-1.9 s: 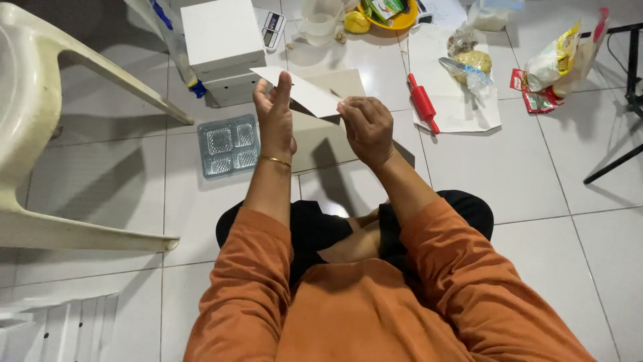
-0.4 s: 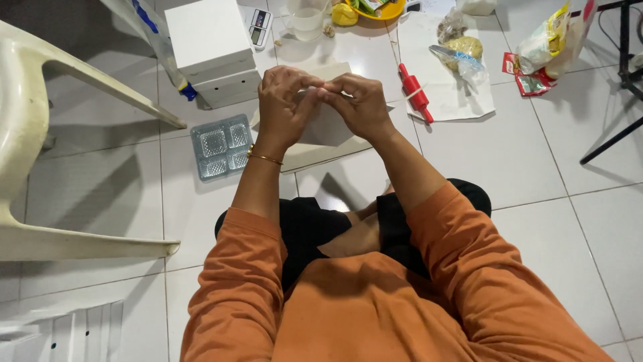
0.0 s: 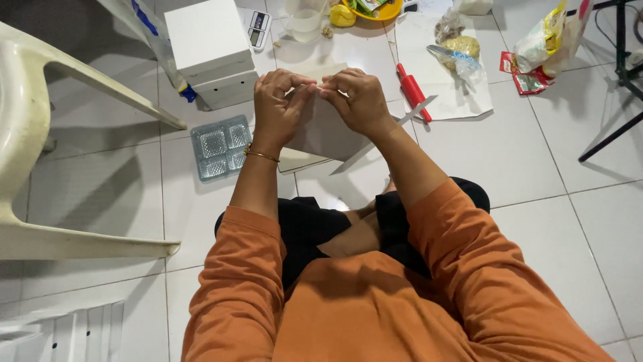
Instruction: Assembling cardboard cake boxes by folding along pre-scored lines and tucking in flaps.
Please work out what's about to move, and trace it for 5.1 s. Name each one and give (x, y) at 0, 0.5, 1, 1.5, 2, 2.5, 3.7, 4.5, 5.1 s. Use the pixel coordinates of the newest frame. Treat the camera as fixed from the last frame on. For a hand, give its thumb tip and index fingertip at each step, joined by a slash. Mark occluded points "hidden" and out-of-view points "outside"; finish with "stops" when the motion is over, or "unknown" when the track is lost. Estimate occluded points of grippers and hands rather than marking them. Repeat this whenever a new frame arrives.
white cardboard cake box blank: (327, 126) (317, 102) (328, 102) (326, 110) (324, 109) (327, 121) (316, 111) (317, 107) (369, 56)
left hand: (317, 88)/(312, 90) (243, 75)/(245, 75) (244, 86)/(222, 76) (311, 88)/(305, 64) (308, 87)/(311, 82) (291, 83)/(294, 87) (295, 80)/(296, 76) (304, 76)/(301, 74) (244, 78)/(272, 84)
right hand: (321, 93)/(328, 91) (360, 65)/(381, 39) (363, 65)/(363, 58) (322, 84)/(325, 76) (310, 79)/(308, 69) (300, 71)/(290, 44) (304, 86)/(303, 55) (309, 84)/(310, 80) (307, 112)/(303, 108)

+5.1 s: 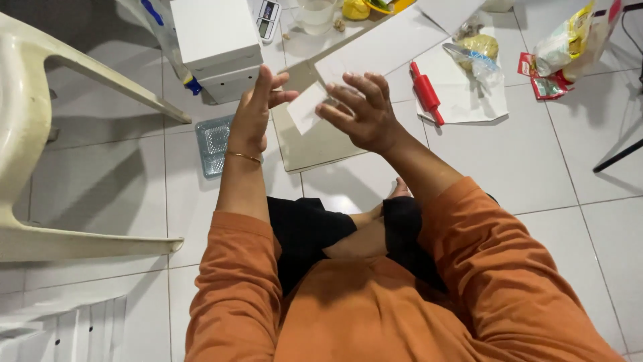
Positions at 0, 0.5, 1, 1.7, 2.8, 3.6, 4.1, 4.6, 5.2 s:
white cardboard cake box blank: (387, 52) (309, 66) (288, 56) (270, 77) (277, 76) (290, 114) (293, 107) (294, 102) (292, 99)
left hand: (260, 73)/(286, 78) (297, 86)/(303, 85) (304, 80)/(301, 76) (310, 91)/(304, 89) (331, 101)/(328, 103) (332, 117)/(325, 112) (328, 116)/(326, 119) stops
right hand: (322, 108)/(317, 104) (319, 116)/(320, 114) (342, 120)/(338, 110) (336, 95)/(338, 103) (330, 102)/(334, 92) (335, 110)/(336, 109) stops

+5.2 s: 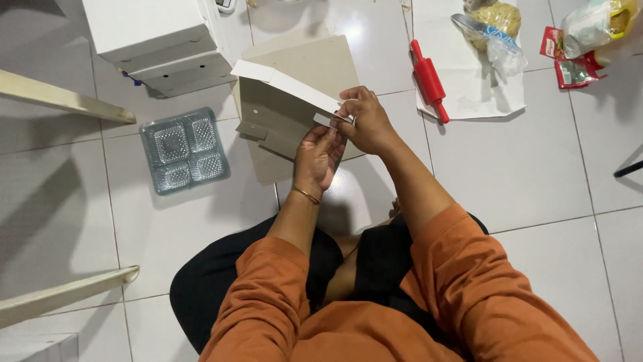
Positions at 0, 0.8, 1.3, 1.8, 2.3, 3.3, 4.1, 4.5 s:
white cardboard cake box blank: (283, 109) (277, 107) (279, 103) (275, 89) (279, 75) (311, 93) (319, 105) (321, 101)
left hand: (334, 129)/(327, 130) (331, 126)/(328, 123) (330, 126)/(326, 120) (327, 124)/(317, 117) (322, 118)/(320, 117) (305, 92)/(306, 84) (331, 117)/(332, 113) (331, 114)/(333, 119)
right hand: (336, 124)/(340, 122) (343, 116)/(344, 116) (338, 120)/(340, 120) (328, 127)/(329, 127) (326, 128)/(339, 127) (328, 116)/(331, 106) (337, 100)/(338, 102) (335, 99)/(336, 104)

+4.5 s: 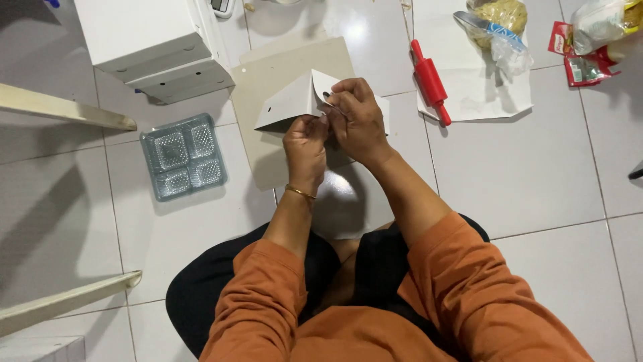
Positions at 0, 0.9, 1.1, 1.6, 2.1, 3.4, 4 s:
white cardboard cake box blank: (313, 106) (311, 107) (293, 108) (274, 110) (274, 108) (303, 82) (278, 87)
left hand: (324, 118)/(326, 122) (318, 118)/(323, 121) (310, 114)/(314, 116) (303, 112)/(309, 112) (307, 122)/(311, 116) (348, 149)/(350, 140) (263, 104)/(272, 98)
right hand: (327, 103)/(328, 108) (326, 109)/(326, 113) (323, 112)/(323, 105) (321, 109)/(317, 110) (320, 113)/(318, 116) (334, 107)/(347, 68) (308, 121)/(316, 111)

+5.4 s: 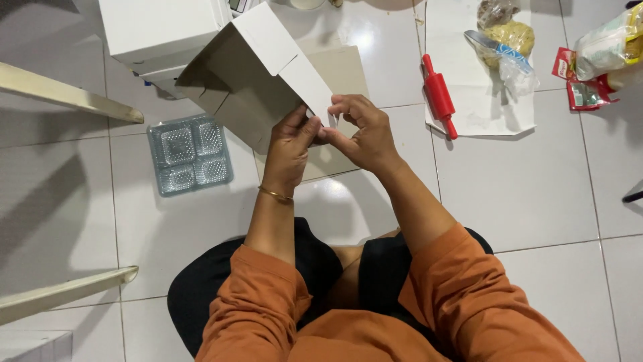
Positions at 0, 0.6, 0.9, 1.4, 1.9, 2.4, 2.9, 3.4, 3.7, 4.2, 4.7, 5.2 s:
white cardboard cake box blank: (256, 85) (279, 91) (288, 108) (288, 110) (286, 112) (286, 116) (285, 115) (282, 110) (282, 109) (288, 111) (286, 112) (283, 102)
left hand: (316, 117)/(318, 101) (314, 117)/(317, 114) (318, 122)/(321, 125) (328, 133)/(327, 128) (330, 137)/(327, 131) (334, 137)/(327, 132) (334, 138)/(326, 131) (329, 132)/(323, 126) (329, 133)/(325, 124) (334, 140)/(327, 124) (331, 139)/(321, 125) (327, 123)/(317, 115)
right hand: (319, 132)/(330, 112) (336, 118)/(337, 120) (340, 125)/(339, 127) (342, 123)/(343, 129) (341, 125)/(345, 130) (342, 128)/(343, 132) (339, 128)/(340, 132) (344, 129)/(340, 127) (345, 127)/(339, 124) (346, 124)/(335, 112) (342, 128)/(333, 123) (330, 130)/(324, 128)

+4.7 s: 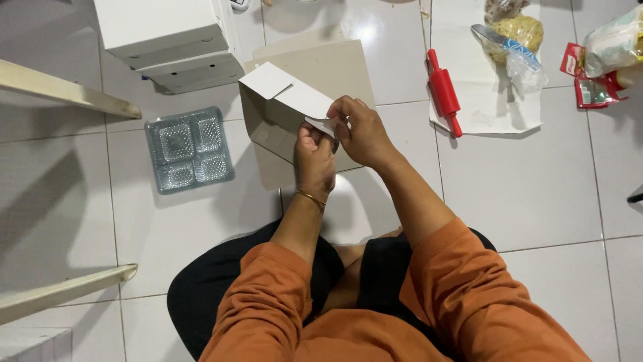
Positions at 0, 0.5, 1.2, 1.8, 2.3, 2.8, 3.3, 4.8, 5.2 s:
white cardboard cake box blank: (285, 109) (281, 98) (291, 92) (305, 88) (321, 98) (326, 108) (320, 123) (302, 99) (306, 103)
left hand: (331, 135)/(320, 121) (326, 119)/(316, 111) (335, 130)/(325, 124) (289, 91)/(284, 85) (288, 93)/(293, 97) (285, 101)/(288, 93) (275, 113)/(278, 107) (313, 103)/(312, 106) (311, 105)/(312, 106)
right hand: (341, 124)/(332, 119) (329, 126)/(323, 124) (328, 129)/(337, 110) (325, 123)/(337, 100) (349, 103)/(344, 105) (340, 91)/(339, 93) (340, 86)/(335, 89) (318, 94)/(318, 92) (322, 90)/(325, 89)

